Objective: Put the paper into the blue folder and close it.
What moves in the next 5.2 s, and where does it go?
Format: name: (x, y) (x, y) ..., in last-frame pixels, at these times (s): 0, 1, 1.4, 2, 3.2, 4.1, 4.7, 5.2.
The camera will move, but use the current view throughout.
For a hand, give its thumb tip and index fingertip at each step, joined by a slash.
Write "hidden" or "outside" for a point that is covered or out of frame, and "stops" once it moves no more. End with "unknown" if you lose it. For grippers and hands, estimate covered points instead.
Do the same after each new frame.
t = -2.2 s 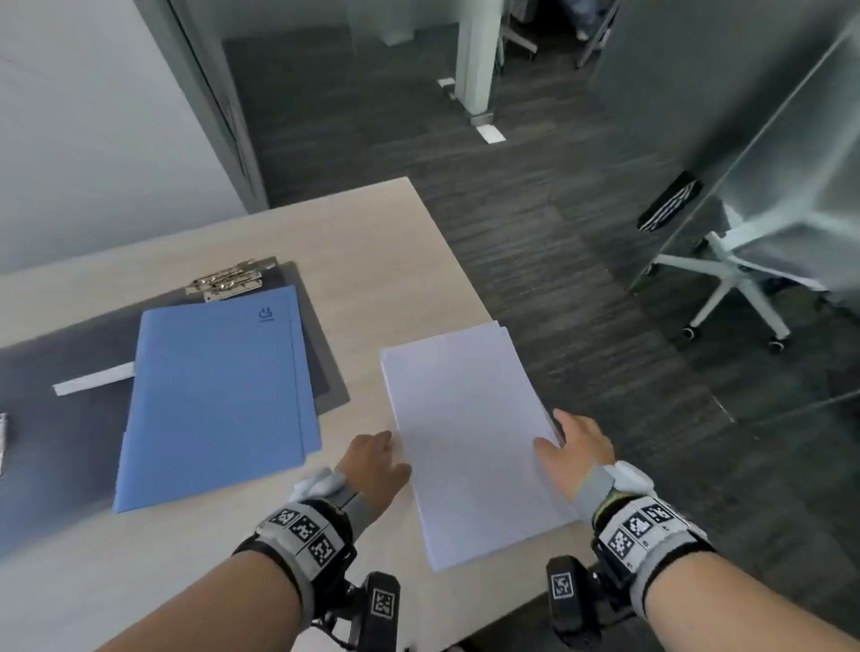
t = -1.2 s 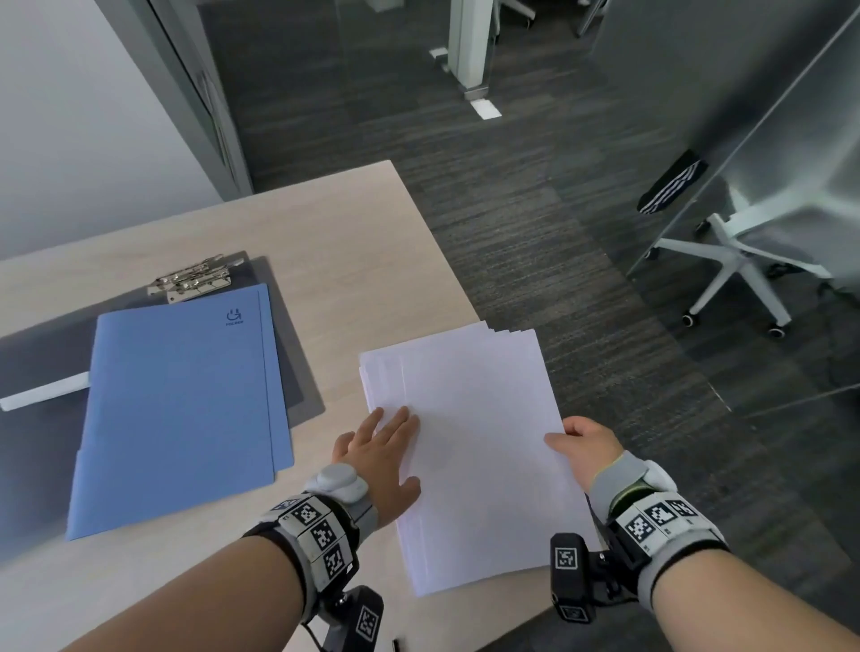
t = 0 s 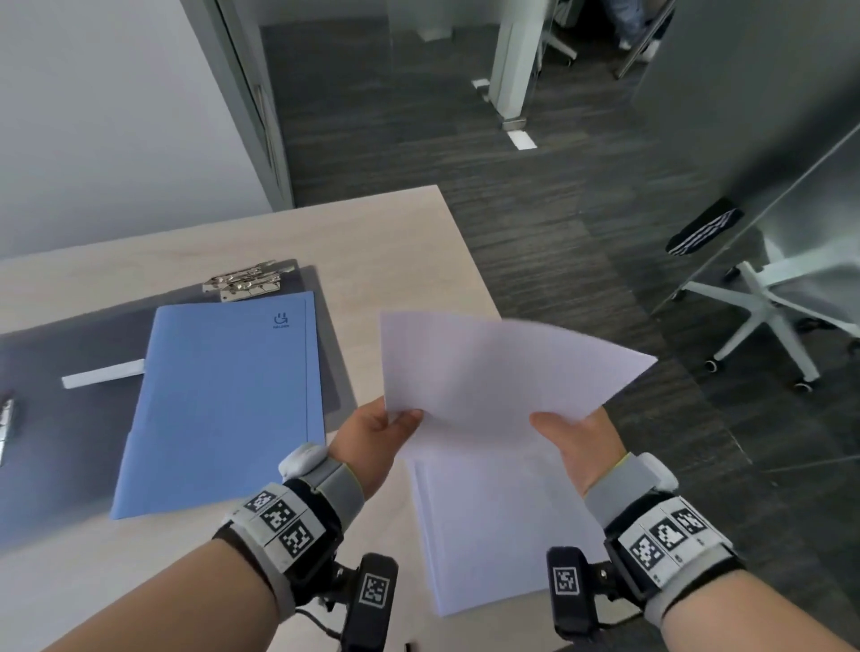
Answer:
blue folder: (220, 399) (205, 394) (210, 394) (125, 447) (208, 460) (204, 491) (192, 506) (191, 497)
white paper sheets: (490, 383) (312, 385) (352, 338) (262, 415) (276, 555) hidden hidden hidden
left hand: (416, 407)/(430, 405) (189, 500)/(166, 436) (130, 506)/(135, 446) (93, 562)/(106, 531) (152, 540)/(164, 519) (152, 579)/(151, 534) (101, 522)/(91, 521) (115, 511)/(104, 528)
right hand: (534, 417)/(526, 397) (366, 406)/(358, 394) (392, 386)/(391, 375) (327, 420)/(317, 412) (294, 446)/(274, 454) (298, 480)/(292, 464) (297, 473)/(282, 455) (304, 464)/(290, 443)

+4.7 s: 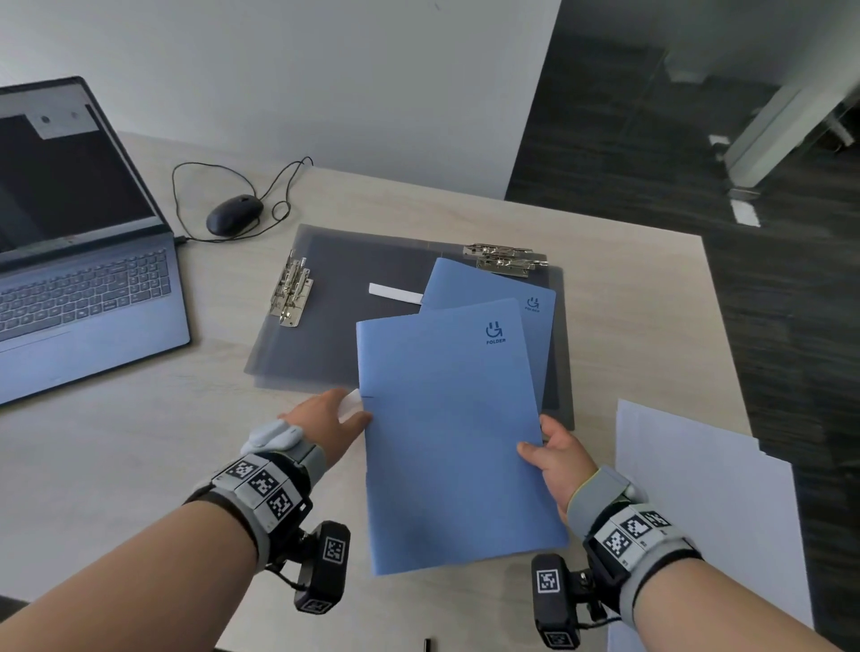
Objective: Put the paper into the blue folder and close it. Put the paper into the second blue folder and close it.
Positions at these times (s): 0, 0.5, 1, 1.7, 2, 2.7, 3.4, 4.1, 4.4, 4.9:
blue folder: (457, 437) (468, 432) (498, 407) (631, 353) (646, 340) (635, 320) stops
blue folder: (494, 293) (494, 293) (494, 293) (494, 293) (494, 293) (494, 293) (494, 293) (494, 293) (494, 293) (491, 344)
white paper sheets: hidden hidden hidden (680, 549) (680, 549) (700, 565) (759, 524) (798, 492) (671, 459) (562, 417)
left hand: (367, 409)/(348, 403) (381, 407)/(365, 415) (435, 413)/(431, 383) (559, 403)/(547, 369) (574, 382)/(549, 352) (632, 527)/(645, 472) (717, 473)/(711, 466) (707, 453)/(742, 460) (625, 434)/(643, 435) (446, 441)/(434, 361)
right hand: (517, 451)/(509, 428) (529, 446)/(520, 421) (553, 436)/(548, 411) (737, 452)/(722, 448) (798, 528)/(786, 520) (809, 600)/(797, 595) (849, 582)/(840, 564) (821, 557)/(850, 575) (744, 523)/(723, 504) (621, 455)/(610, 450)

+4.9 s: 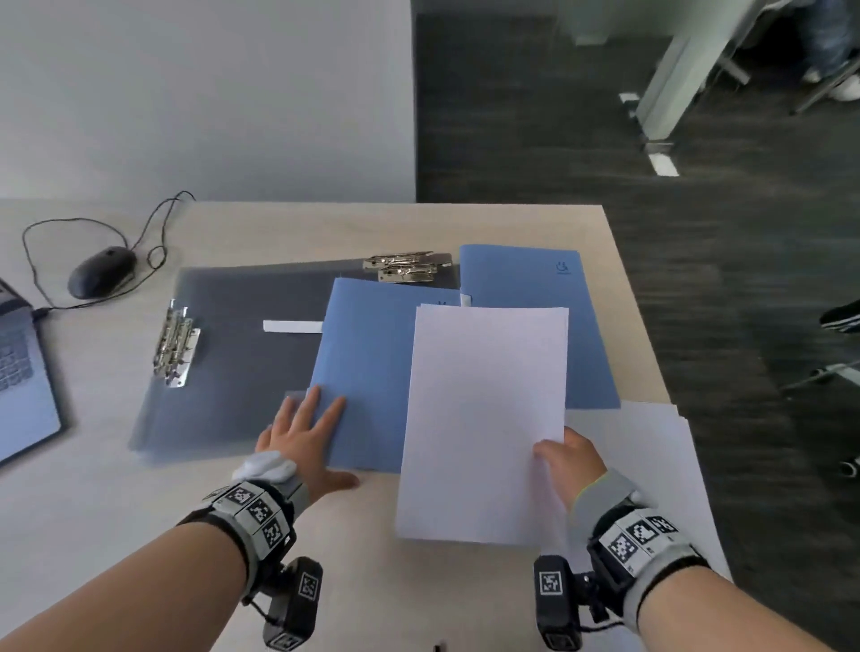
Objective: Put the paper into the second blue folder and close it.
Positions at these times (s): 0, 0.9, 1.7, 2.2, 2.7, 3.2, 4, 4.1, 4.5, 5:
blue folder: (376, 374) (356, 366) (275, 395) (368, 420) (357, 443) (368, 458) (373, 482) (375, 476) (403, 447) (528, 376)
white paper sheets: (484, 423) (489, 379) (394, 412) (424, 529) hidden hidden hidden hidden hidden hidden
left hand: (363, 478)/(341, 393) (278, 424)/(281, 417) (262, 504)/(264, 520) (290, 481)/(296, 487) (291, 496)/(293, 465) (303, 508)/(303, 486) (287, 451)/(281, 465) (294, 447)/(297, 460) (339, 455)/(341, 422) (434, 443)/(443, 406)
right hand: (542, 453)/(531, 450) (518, 417)/(522, 417) (435, 436)/(431, 431) (403, 411)/(382, 410) (450, 435)/(443, 443) (446, 471)/(433, 445) (456, 476)/(440, 450) (458, 472)/(442, 448) (483, 456)/(469, 432) (589, 403)/(582, 389)

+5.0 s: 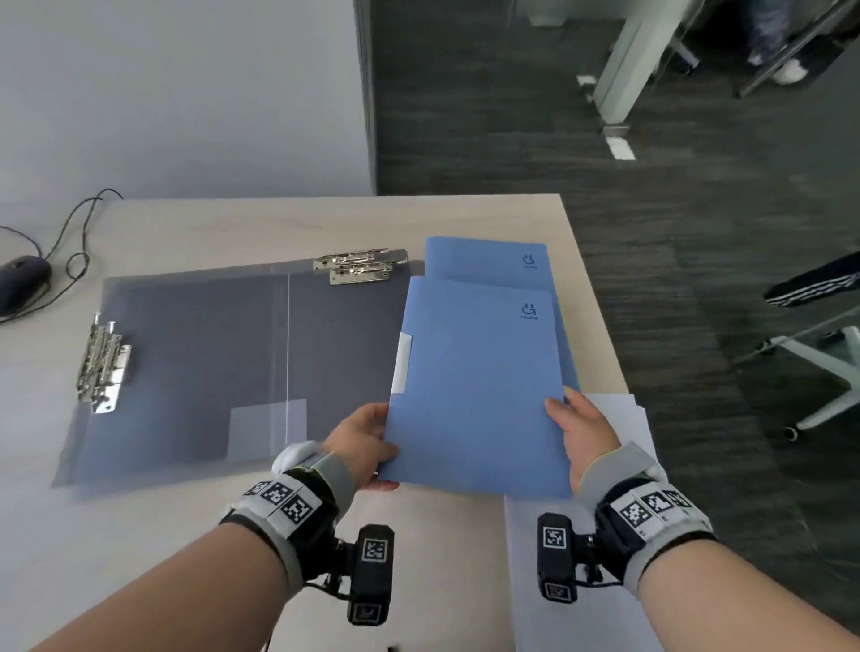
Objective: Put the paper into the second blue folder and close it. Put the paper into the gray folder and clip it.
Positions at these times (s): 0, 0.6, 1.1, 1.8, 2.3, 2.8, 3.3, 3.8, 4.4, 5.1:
blue folder: (477, 384) (485, 319) (484, 311) stops
white paper sheets: hidden (577, 525) (577, 525) (614, 564) (623, 572) (631, 559) (592, 474) (420, 375) (336, 421) (344, 414)
left hand: (391, 454)/(398, 414) (433, 370)/(427, 348) (512, 484)/(508, 438) (545, 536)/(557, 469) (536, 536)/(543, 465) (552, 533)/(558, 463) (543, 447)/(529, 421) (327, 367)/(331, 370) (258, 476)/(260, 434) (283, 478)/(274, 440)
right hand: (545, 400)/(537, 387) (635, 439)/(624, 431) (661, 510)/(656, 493) (688, 566)/(682, 560) (715, 582)/(702, 571) (727, 580)/(712, 571) (672, 510)/(670, 490) (482, 424)/(478, 419) (380, 445)/(377, 433) (384, 448)/(380, 427)

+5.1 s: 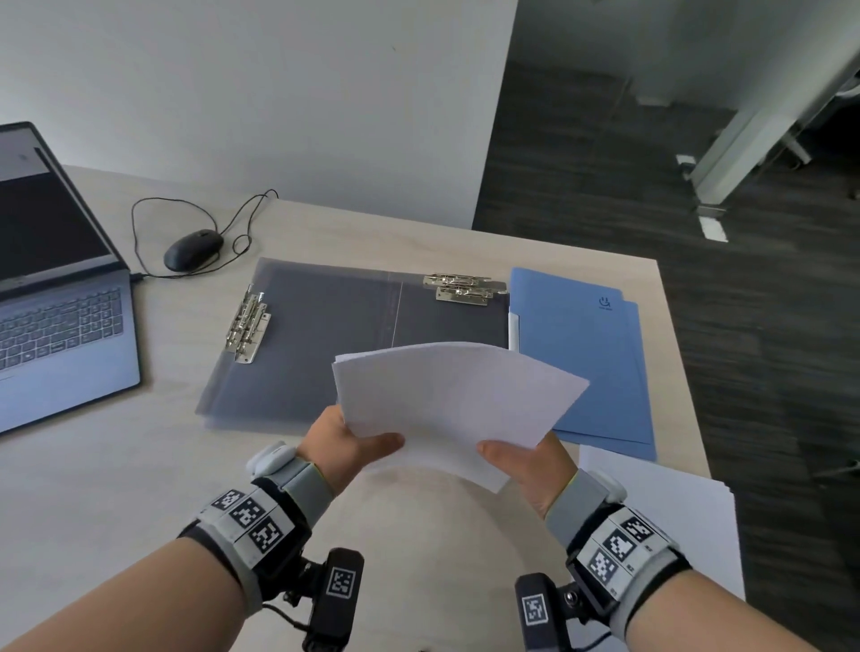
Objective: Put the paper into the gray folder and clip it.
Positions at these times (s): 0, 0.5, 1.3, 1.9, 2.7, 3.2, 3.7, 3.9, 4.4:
gray folder with metal clips: (370, 336) (370, 336) (346, 459) (317, 456) stops
white paper sheets: (450, 407) (448, 428) (455, 475) (439, 513) (433, 496) (428, 498) (408, 503) stops
left hand: (405, 441)/(405, 409) (411, 424)/(407, 409) (336, 527)/(328, 513) (372, 491)/(390, 478) (373, 471)/(373, 445) (365, 480)/(379, 460) (332, 499)/(350, 486) (343, 487)/(353, 450) (352, 483)/(349, 481)
right hand: (481, 445)/(482, 424) (488, 444)/(488, 438) (492, 494)/(492, 487) (479, 534)/(482, 527) (502, 509)/(505, 517) (506, 508)/(511, 513) (485, 509)/(490, 514) (493, 507)/(487, 513) (497, 499)/(492, 503)

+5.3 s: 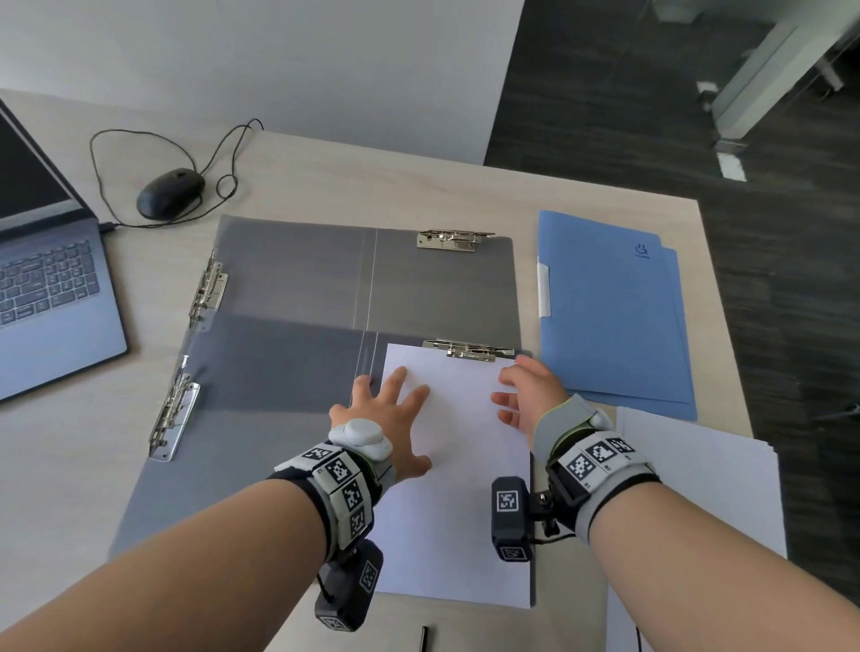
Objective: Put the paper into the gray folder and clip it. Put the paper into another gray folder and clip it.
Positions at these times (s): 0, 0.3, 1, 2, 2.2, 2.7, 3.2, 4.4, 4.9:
white paper sheets: (450, 470) (449, 467) (446, 466) (461, 455) stops
white paper sheets: (705, 504) (705, 504) (705, 504) (705, 504) (705, 504) (705, 504) (671, 548) (722, 556) (695, 451)
left hand: (434, 462)/(428, 386) (435, 462)/(428, 386) (437, 456)/(428, 380) (435, 459)/(425, 383) (437, 443)/(429, 382) (604, 516)/(601, 457) (652, 587)/(660, 508) (665, 539)/(663, 477) (643, 426)/(657, 429)
right hand: (504, 374)/(512, 354) (484, 363)/(479, 328) (453, 380)/(430, 334) (462, 407)/(451, 365) (535, 452)/(519, 418) (748, 564)/(742, 527) (800, 627)/(778, 599) (842, 614)/(832, 598) (775, 533)/(785, 507)

